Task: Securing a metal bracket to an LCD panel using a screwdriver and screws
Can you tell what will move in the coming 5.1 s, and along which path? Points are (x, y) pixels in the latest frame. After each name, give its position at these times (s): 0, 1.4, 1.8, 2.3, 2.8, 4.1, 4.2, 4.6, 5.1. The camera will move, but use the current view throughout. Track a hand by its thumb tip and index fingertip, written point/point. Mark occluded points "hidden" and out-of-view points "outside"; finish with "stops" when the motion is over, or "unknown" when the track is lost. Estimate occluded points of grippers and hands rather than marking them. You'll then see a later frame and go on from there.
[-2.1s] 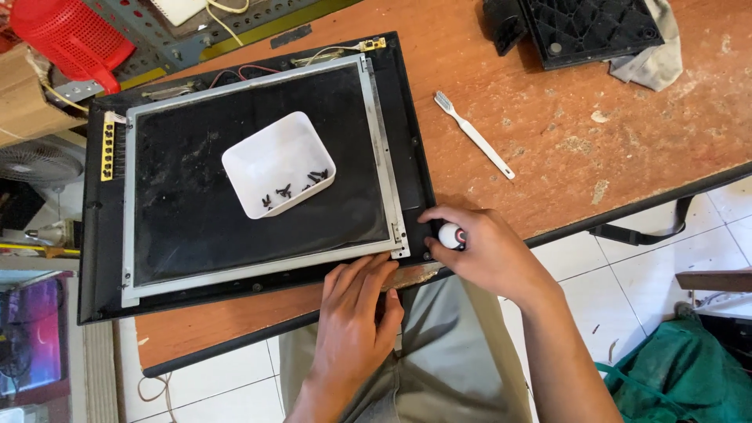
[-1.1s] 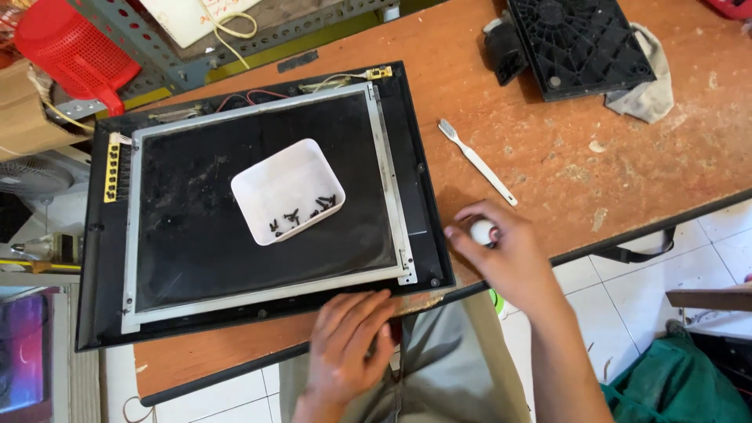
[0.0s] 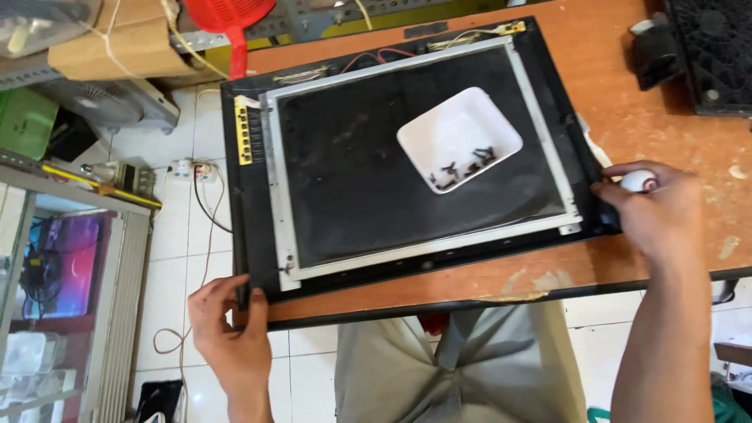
stars-and-stripes screwdriver: (640, 182) (646, 181) (647, 182) (639, 183) (622, 201) outside outside outside outside
left hand: (255, 291)/(246, 278) (280, 283)/(283, 266) (282, 280)/(285, 270) (273, 271)/(276, 263) (537, 235)/(583, 193) (551, 227)/(575, 193) (551, 225)/(575, 195) (554, 218)/(581, 196) (552, 220)/(592, 181)
right hand: (595, 186)/(604, 175) (600, 181)/(608, 179) (602, 180)/(611, 179) (598, 184)/(608, 181) (589, 200)/(601, 182) outside outside outside (745, 148)/(739, 152)

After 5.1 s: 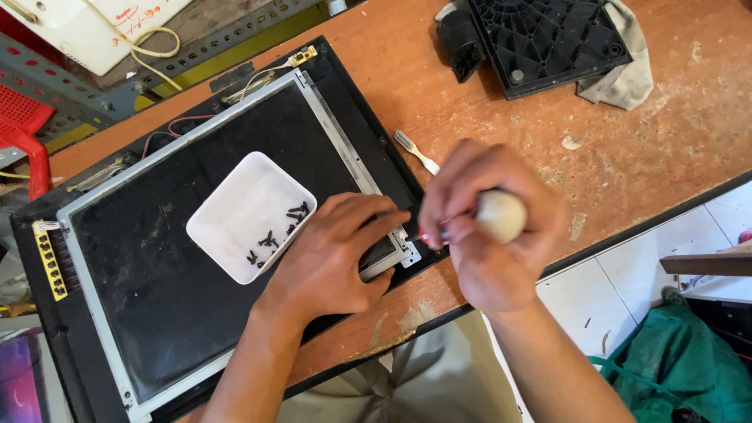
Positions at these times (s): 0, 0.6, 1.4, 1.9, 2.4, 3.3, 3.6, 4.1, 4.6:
stars-and-stripes screwdriver: (472, 223) (332, 224) (418, 190) (427, 178) (407, 191) (379, 208) (391, 224) (410, 225) (394, 214)
left hand: (385, 269)/(405, 222) (382, 273)/(387, 227) (385, 269)/(401, 223) (385, 270)/(400, 223) (388, 271)/(401, 220) (400, 249)/(386, 228) (417, 238)/(402, 231) (426, 234)/(412, 207) (403, 229)/(391, 201)
right hand: (452, 216)/(451, 219) (328, 238)/(304, 211) (443, 182)/(414, 152) (453, 162)/(423, 137) (418, 187)/(386, 164) (318, 167)/(339, 187) (375, 195)/(342, 208) (400, 238)/(367, 228) (364, 276)/(364, 217)

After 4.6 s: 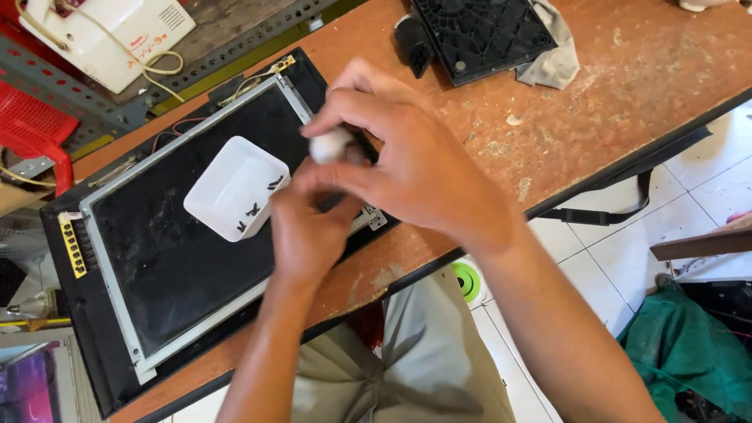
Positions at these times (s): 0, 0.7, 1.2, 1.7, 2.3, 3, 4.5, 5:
stars-and-stripes screwdriver: (337, 157) (329, 145) (318, 149) (315, 155) (223, 171) (335, 156) (363, 152) (355, 150)
left hand: (358, 185)/(345, 160) (363, 176)/(347, 153) (362, 176)/(320, 159) (356, 176)/(338, 146) (276, 154)/(249, 155) (374, 178)/(354, 160) (370, 179)/(352, 145) (363, 179)/(347, 149)
right hand: (297, 177)/(300, 141) (300, 165)/(299, 128) (305, 162)/(294, 127) (309, 161)/(282, 125) (379, 206)/(377, 207) (348, 184)/(330, 115) (385, 153)/(371, 134) unknown

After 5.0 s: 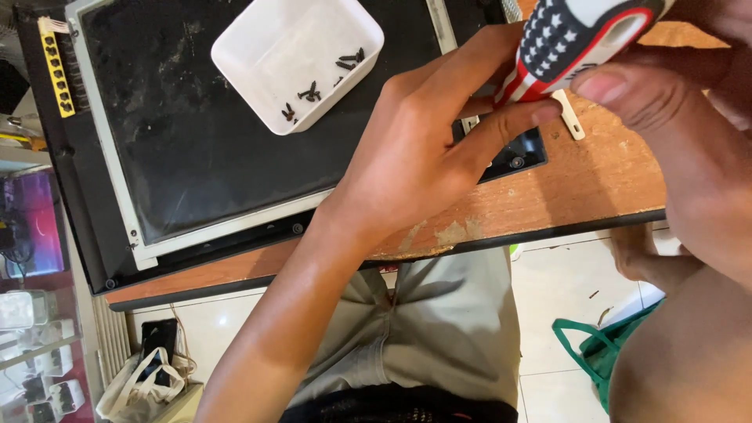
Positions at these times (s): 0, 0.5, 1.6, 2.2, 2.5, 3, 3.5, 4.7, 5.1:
stars-and-stripes screwdriver: (562, 49) (555, 55) (460, 24) (541, 11) (542, 14) (480, 20) (399, 16) outside outside
left hand: (546, 110)/(542, 44) (562, 121)/(543, 58) (510, 100)/(484, 14) (517, 95)/(479, 68) (540, 103)/(535, 20) (538, 62)/outside (493, 22)/(419, 8) unknown

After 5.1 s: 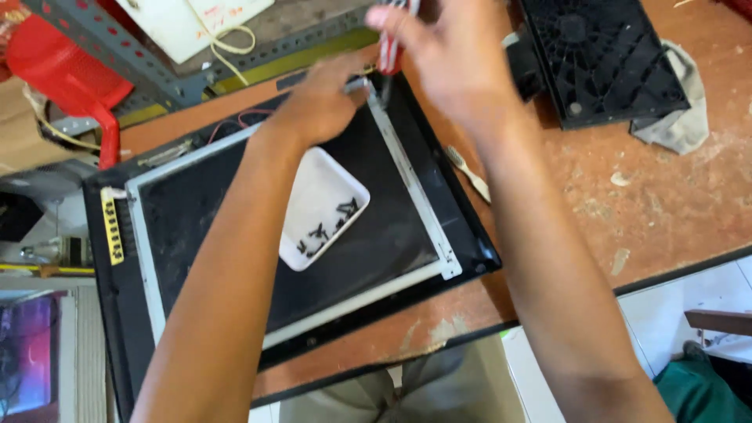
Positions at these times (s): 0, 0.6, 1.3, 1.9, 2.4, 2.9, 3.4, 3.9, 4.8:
stars-and-stripes screwdriver: (408, 47) (384, 2) (384, 5) outside (369, 14) (365, 28) (364, 33) (355, 48) (363, 34)
left hand: (366, 87)/(382, 53) (358, 100)/(371, 78) (357, 105)/(370, 78) (357, 106)/(374, 82) (360, 105)/(368, 72) (357, 105)/(363, 72) stops

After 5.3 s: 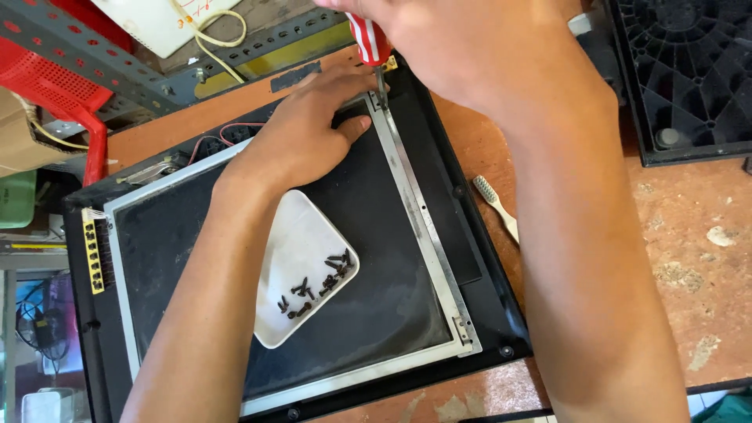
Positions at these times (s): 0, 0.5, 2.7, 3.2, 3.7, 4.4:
stars-and-stripes screwdriver: (365, 21) (362, 2) (347, 12) (352, 2) outside (242, 10)
left hand: (360, 120)/(378, 78) (363, 123)/(377, 85) (391, 55)/outside (390, 59)/(368, 8) (347, 54)/(325, 41) outside/(262, 35)

